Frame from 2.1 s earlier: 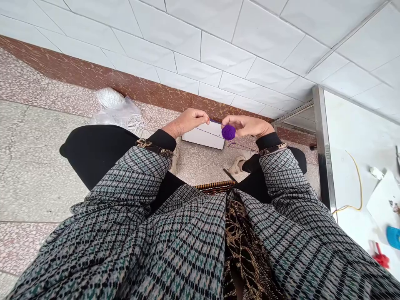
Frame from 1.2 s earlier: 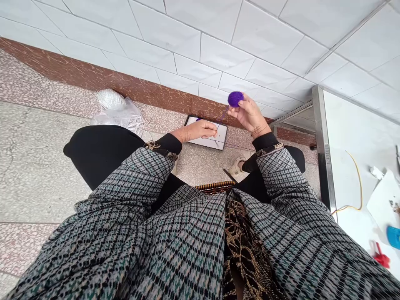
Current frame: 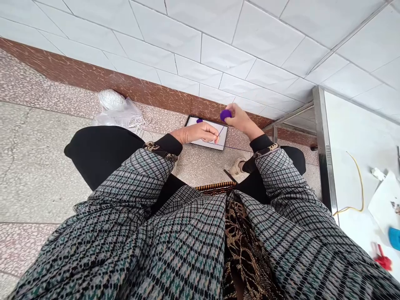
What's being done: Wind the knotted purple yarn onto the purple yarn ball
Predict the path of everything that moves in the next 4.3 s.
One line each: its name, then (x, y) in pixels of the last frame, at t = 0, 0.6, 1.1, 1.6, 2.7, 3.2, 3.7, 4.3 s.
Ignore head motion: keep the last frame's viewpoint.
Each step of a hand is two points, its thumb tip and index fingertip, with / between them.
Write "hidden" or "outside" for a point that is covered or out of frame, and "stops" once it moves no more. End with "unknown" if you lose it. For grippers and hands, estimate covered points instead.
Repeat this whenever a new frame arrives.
purple yarn ball: (226, 116) (246, 92) (224, 132) (220, 134) (346, 74) (300, 85) (253, 95) (234, 104)
knotted purple yarn strand: (221, 131) (223, 113) (213, 124) (212, 131) (223, 121) (229, 121) (240, 120) (218, 135)
left hand: (217, 141)/(214, 145) (215, 130)/(214, 133) (209, 122)/(209, 126) (214, 129)/(213, 132) (198, 131)/(197, 135) unknown
right hand: (225, 120)/(225, 110) (244, 93)/(239, 93) (227, 136)/(218, 125) (221, 137)/(217, 126) (346, 81)/(350, 82) outside (254, 97)/(251, 96) (228, 105)/(232, 102)

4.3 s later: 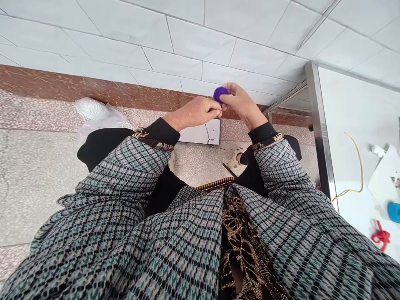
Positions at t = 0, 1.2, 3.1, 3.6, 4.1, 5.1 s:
purple yarn ball: (221, 95) (215, 122) hidden (296, 41) (234, 77) (224, 86)
knotted purple yarn strand: (208, 132) (205, 129) (228, 129) (219, 94) (218, 111) (207, 93)
left hand: (216, 112)/(216, 118) (207, 116)/(204, 120) (206, 97)/(210, 97) (193, 120)/(186, 127) (190, 111)/(195, 116) (206, 100)/(200, 107)
right hand: (214, 97)/(219, 93) (213, 122)/(212, 112) unknown

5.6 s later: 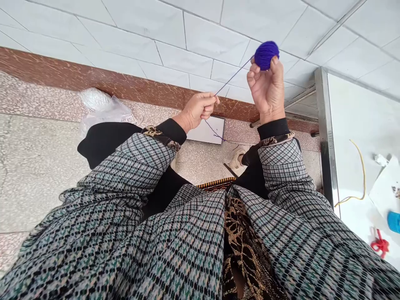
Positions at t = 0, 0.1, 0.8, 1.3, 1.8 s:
purple yarn ball: (266, 55) (264, 58) (238, 74) (233, 78) (264, 75)
knotted purple yarn strand: (224, 86) (227, 89) (224, 105) (222, 105) (228, 92)
left hand: (219, 97)/(217, 103) (223, 98)/(220, 106) (217, 115)/(213, 120) (220, 118)/(214, 121) (216, 108)/(213, 114)
right hand: (266, 55)/(264, 58) (265, 53)/(264, 61) (230, 83)/(234, 78) (228, 89)/(232, 78) (264, 80)/(247, 69)

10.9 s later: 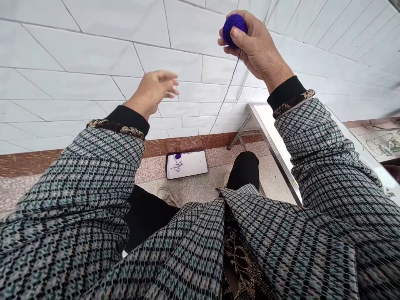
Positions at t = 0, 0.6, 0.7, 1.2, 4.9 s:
purple yarn ball: (234, 30) (198, 63) (193, 75) (170, 97) outside
knotted purple yarn strand: (224, 98) (203, 108) (201, 116) (198, 87) hidden
left hand: (174, 85)/(177, 79) (203, 77)/(208, 53) (200, 85)/(202, 71) (165, 79)/(176, 88) outside
right hand: (227, 23)/(229, 20) (197, 51)/(194, 65) (193, 63)/(190, 83) (205, 82)/(206, 89) unknown

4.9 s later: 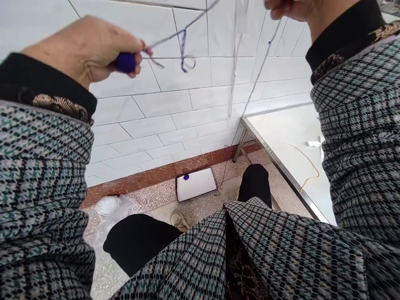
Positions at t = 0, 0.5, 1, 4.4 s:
purple yarn ball: (124, 62) (158, 173) (190, 193) hidden
knotted purple yarn strand: hidden hidden (268, 75) outside
left hand: (142, 48)/(140, 56) (161, 165)/(161, 164) (199, 182)/(196, 188) unknown

